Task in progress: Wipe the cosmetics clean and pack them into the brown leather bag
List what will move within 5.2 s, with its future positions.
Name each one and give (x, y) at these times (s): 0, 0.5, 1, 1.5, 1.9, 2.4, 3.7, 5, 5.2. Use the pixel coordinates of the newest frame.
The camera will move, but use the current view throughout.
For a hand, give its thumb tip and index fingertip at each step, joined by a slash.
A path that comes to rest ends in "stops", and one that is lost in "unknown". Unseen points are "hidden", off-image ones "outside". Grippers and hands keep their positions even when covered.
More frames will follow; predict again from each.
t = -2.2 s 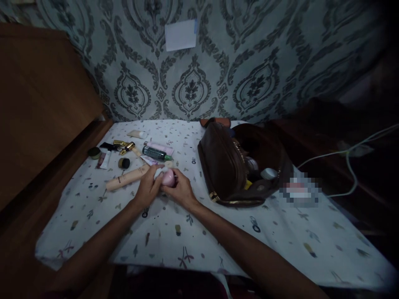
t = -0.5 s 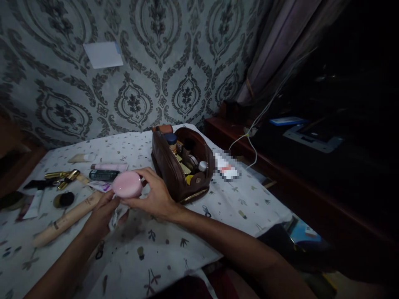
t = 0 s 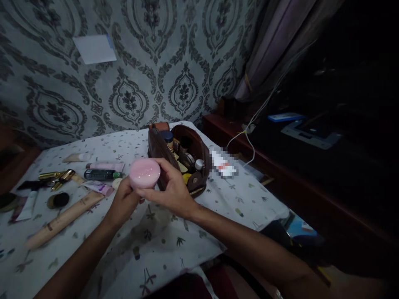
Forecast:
pink round jar: (145, 174) (133, 190) (136, 193) (134, 197) (141, 199) (137, 200) (135, 205) (129, 211) (130, 208)
white wipe: (116, 202) (121, 187) (125, 191) (121, 194) (126, 200) (120, 198) (119, 210) (109, 218) (111, 217)
left hand: (147, 186)/(145, 185) (128, 187)/(129, 175) (131, 191)/(134, 181) (124, 193)/(125, 189) (130, 199)/(133, 194) (126, 195)/(128, 194) (122, 212)/(125, 204) (115, 214)/(117, 205) (116, 217)/(119, 207)
right hand: (131, 194)/(143, 165) (125, 208)/(132, 174) (127, 209)/(132, 184) (131, 206)/(135, 188) (135, 206)/(134, 196) (134, 209)/(133, 195) (129, 216)/(129, 201) (127, 210)/(127, 196) (129, 203)/(127, 195)

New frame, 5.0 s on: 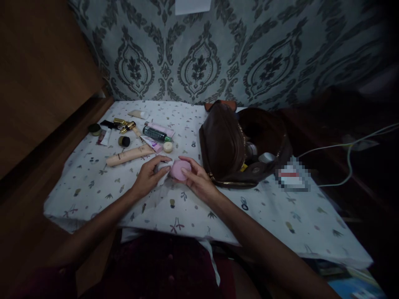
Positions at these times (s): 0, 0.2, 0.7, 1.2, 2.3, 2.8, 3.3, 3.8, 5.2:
pink round jar: (181, 170) (181, 169) (182, 166) (185, 168) (303, 124) (260, 126) (239, 127) (241, 125) (242, 128)
white wipe: (164, 169) (166, 168) (173, 167) (178, 170) (230, 171) (198, 189) (195, 192) (196, 191) hidden
left hand: (170, 168)/(171, 162) (171, 170)/(174, 164) (172, 171)/(178, 165) (176, 178)/(184, 174) (239, 171)/(244, 167) (204, 190)/(210, 187) (200, 194)/(205, 190) (201, 192)/(205, 190) (224, 177)/(236, 169)
right hand: (182, 169)/(180, 158) (184, 164)/(180, 158) (185, 160)/(178, 163) (185, 166)/(181, 158) (282, 137)/(292, 112) (239, 133)/(238, 126) (237, 124)/(240, 120) (240, 124)/(242, 124) (267, 184)/(271, 165)

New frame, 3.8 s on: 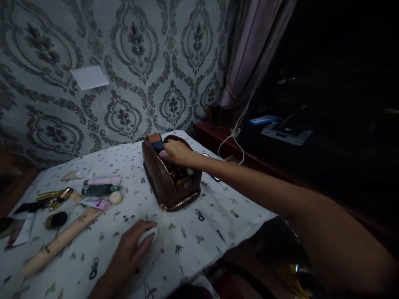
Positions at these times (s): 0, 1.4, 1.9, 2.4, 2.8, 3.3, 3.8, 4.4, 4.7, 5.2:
white wipe: (148, 236) hidden hidden hidden hidden (88, 226) (80, 224) (71, 222) (67, 221) (59, 221)
gold and black bottle: (62, 198) (62, 198) (62, 198) (62, 198) (62, 198) (62, 198) (62, 198) (62, 198) (62, 198) (65, 190)
white and purple floral tube: (96, 203) (96, 203) (96, 203) (96, 203) (96, 203) (89, 204) (76, 226) (73, 235) stops
left hand: (152, 233)/(157, 228) (163, 207)/(169, 194) (127, 230)/(127, 231) (122, 227)/(121, 232) (114, 226)/(117, 225) (89, 222)/(97, 220) (79, 220)/(81, 209) (72, 217)/(76, 216) (66, 218)/(70, 213) (57, 219)/(63, 213)
right hand: (162, 154)/(165, 152) (190, 196)/(179, 184) unknown

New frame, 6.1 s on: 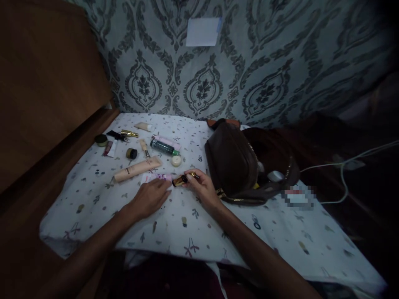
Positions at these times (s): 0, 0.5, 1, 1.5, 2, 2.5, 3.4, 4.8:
white wipe: (157, 173) (174, 186) (182, 186) hidden hidden hidden (170, 199) (161, 199)
gold and black bottle: (183, 179) (185, 185) (188, 187) (179, 187) (178, 187) (184, 190) (185, 184) (183, 193)
left hand: (169, 190)/(169, 188) (177, 178)/(177, 180) (181, 186)/(184, 184) (171, 182)/(174, 180) (167, 182)/(168, 179) (177, 191)/(180, 185) (174, 183)/(173, 190) (173, 183)/(167, 194)
right hand: (186, 175)/(184, 174) (183, 189)/(184, 177) (182, 192)/(184, 177) (181, 191)/(180, 185) (182, 192)/(180, 182) (181, 192)/(181, 186) (182, 192)/(178, 181) (177, 200)/(177, 192)

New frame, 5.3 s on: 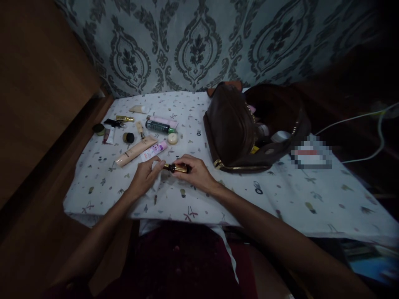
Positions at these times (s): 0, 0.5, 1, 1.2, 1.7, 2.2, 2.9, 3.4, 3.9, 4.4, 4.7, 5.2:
white wipe: (156, 175) (152, 183) (158, 179) (157, 178) (178, 166) (250, 175) hidden hidden (251, 164) (243, 147) stops
gold and black bottle: (176, 168) (176, 166) (177, 167) (176, 169) (240, 140) (296, 126) (286, 134) (276, 138) (267, 142) (259, 145) hidden hidden
left hand: (164, 161)/(160, 170) (166, 164)/(163, 166) (168, 164)/(164, 170) (170, 166)/(167, 170) (182, 164)/(180, 165) (243, 172)/(267, 154) (245, 159)/(258, 156) (239, 158)/(257, 154) (243, 155)/(264, 144) (237, 145)/(260, 127) (233, 146)/(262, 128) (234, 144)/(259, 128)
right hand: (170, 174)/(172, 167) (172, 172)/(173, 166) (171, 174)/(172, 170) (171, 177)/(172, 172) (231, 147)/(232, 139) (289, 125)/(287, 127) (281, 137)/(274, 131) (266, 150)/(270, 159) (262, 151)/(266, 152) (268, 154)/(263, 151) (264, 150)/(256, 153) (264, 151)/(252, 152)

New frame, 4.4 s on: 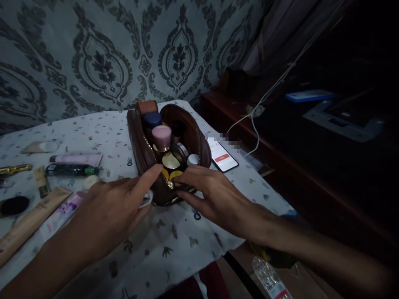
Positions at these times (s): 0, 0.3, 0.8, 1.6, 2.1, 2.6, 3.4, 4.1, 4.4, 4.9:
white wipe: (147, 199) (147, 199) (145, 202) (126, 219) (100, 229) (60, 224) (50, 218) (42, 213) (2, 225) (64, 218)
slim gold tube: (14, 169) (14, 169) (14, 169) (14, 169) (14, 169) (14, 169) (21, 169) (37, 157) (77, 183) (96, 206)
left hand: (143, 195)/(160, 167) (141, 195)/(162, 166) (141, 193)/(160, 168) (130, 212)/(137, 185) (101, 236)/(102, 221) (58, 228)/(65, 216) (54, 213)/(59, 206) (42, 211)/(48, 206) (3, 220)/(11, 209) (69, 221)/(70, 202)
right hand: (179, 191)/(174, 189) (174, 189)/(169, 192) (174, 190)/(166, 191) (172, 189)/(162, 180) (97, 227)/(80, 234) (65, 206)/(62, 209) (12, 179)/(6, 176) (14, 168)/(13, 160) (55, 196)/(59, 191) (83, 219)/(74, 219)

